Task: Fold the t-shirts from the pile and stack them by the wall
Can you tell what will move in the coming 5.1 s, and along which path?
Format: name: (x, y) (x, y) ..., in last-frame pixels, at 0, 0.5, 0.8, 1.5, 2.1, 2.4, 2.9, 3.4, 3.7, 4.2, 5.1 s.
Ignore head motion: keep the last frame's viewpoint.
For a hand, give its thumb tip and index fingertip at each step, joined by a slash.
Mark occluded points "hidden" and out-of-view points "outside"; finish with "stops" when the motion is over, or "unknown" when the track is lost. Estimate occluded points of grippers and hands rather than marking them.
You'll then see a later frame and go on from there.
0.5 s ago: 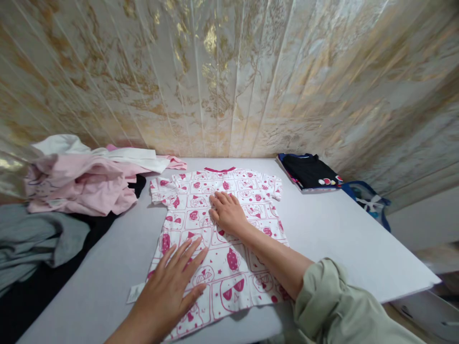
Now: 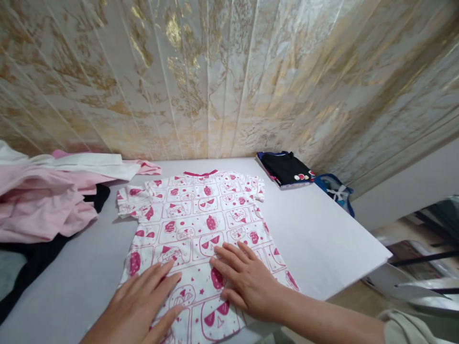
left hand: (176, 305)/(184, 273) (231, 200)/(227, 188) (231, 201)/(227, 189) unknown
right hand: (221, 296)/(210, 261) (228, 282)/(216, 261) (262, 190)/(260, 184) (258, 179)/(259, 178) (241, 184)/(241, 167) (252, 181)/(245, 177) (240, 178)/(239, 172) (255, 201)/(248, 196) (250, 196)/(248, 197) (236, 184)/(237, 173) (164, 209)/(166, 193)

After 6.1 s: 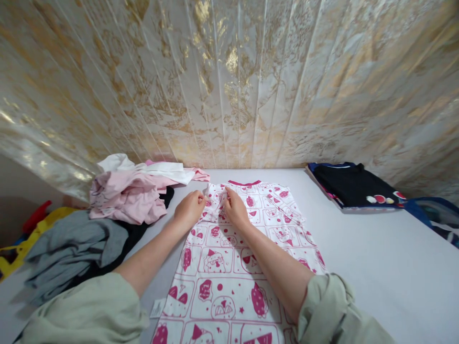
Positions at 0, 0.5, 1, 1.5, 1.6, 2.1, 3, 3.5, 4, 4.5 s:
left hand: (206, 199)/(205, 202) (201, 194)/(201, 195) (210, 199)/(210, 190) (202, 196)/(206, 188) (206, 194)/(209, 186) (220, 201)/(220, 191) (220, 202)/(221, 191) (222, 202)/(221, 190) (222, 202)/(221, 190) (221, 200)/(223, 196)
right hand: (228, 199)/(225, 187) (221, 207)/(217, 200) (222, 206)/(219, 201) (224, 206)/(221, 202) (224, 206)/(221, 202) (223, 205)/(222, 197) (224, 207)/(226, 195) (238, 211)/(244, 196) (256, 217)/(261, 202) (257, 217)/(262, 203)

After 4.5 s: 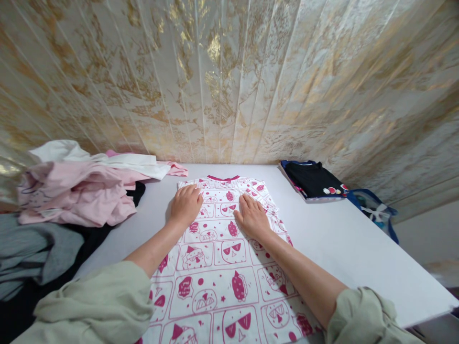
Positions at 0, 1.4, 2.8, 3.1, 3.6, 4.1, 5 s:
left hand: (201, 196)/(202, 192) (236, 220)/(231, 204) (234, 219)/(231, 204) (235, 219)/(231, 203) (234, 219)/(231, 204) (230, 217)/(227, 203) (233, 201)/(231, 209)
right hand: (236, 211)/(241, 197) (237, 211)/(239, 198) (273, 203)/(276, 205) (269, 205)/(272, 207) (252, 200)/(248, 194) (229, 205)/(231, 207) (272, 309)/(267, 305)

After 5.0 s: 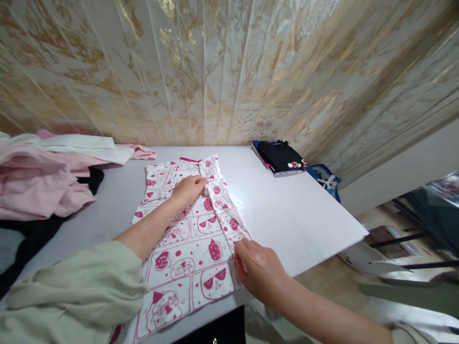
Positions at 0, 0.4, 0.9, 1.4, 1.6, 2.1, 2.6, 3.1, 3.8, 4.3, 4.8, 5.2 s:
white t-shirt with pink cartoon print: (192, 222) (192, 222) (194, 223) (194, 224) (195, 224) (191, 226) (191, 226) (191, 226) (186, 227) (200, 225) stops
left hand: (206, 180)/(205, 188) (211, 183)/(208, 185) (204, 184)/(209, 182) (205, 182)/(208, 177) (217, 196)/(219, 187) (218, 203)/(218, 189) (226, 248)/(225, 221) (170, 258)/(175, 245) (128, 267)/(123, 267) (169, 263)/(169, 237) (203, 265)/(207, 237) (210, 282)/(212, 245)
right hand: (243, 262)/(238, 260) (241, 263)/(238, 260) (229, 263)/(228, 264) (232, 239)/(223, 238) (229, 215)/(222, 201) (258, 293)/(242, 264) (221, 193)/(217, 182) (205, 179)/(204, 167) (145, 183)/(148, 179) (175, 173)/(177, 173) (197, 177)/(198, 176) (197, 171)/(197, 169)

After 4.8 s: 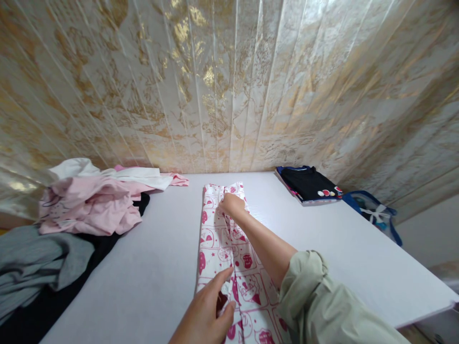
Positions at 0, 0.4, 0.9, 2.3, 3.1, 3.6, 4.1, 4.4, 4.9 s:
white t-shirt with pink cartoon print: (228, 254) (228, 256) (231, 252) (233, 253) (236, 260) (235, 260) (230, 256) stops
left hand: (229, 303)/(233, 269) (236, 326)/(237, 280) (223, 271)/(227, 258) (244, 322)/(242, 318) outside outside outside outside outside
right hand: (224, 203)/(224, 201) (224, 197)/(224, 195) (228, 213)/(223, 204) outside/(256, 343) outside (234, 223)/(230, 221) (224, 218)/(222, 220) (221, 216)/(219, 214) (215, 215)/(219, 215)

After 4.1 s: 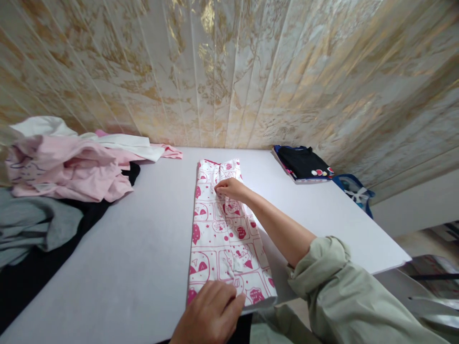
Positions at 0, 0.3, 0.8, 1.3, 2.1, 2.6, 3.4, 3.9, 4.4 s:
left hand: (236, 304)/(242, 300) (234, 301)/(242, 299) (233, 298)/(241, 299) (233, 299)/(241, 300) (232, 297)/(240, 299) (232, 299)/(240, 299) (209, 259)/(210, 232) (200, 244)/(203, 230) (215, 213)/(215, 200)
right hand: (219, 191)/(216, 194) (216, 189)/(214, 187) (209, 188)/(214, 188) (211, 192)/(213, 192) (211, 188)/(215, 186) (222, 190)/(218, 186) (222, 237)/(215, 219) (225, 281)/(213, 247) (226, 230)/(224, 208)

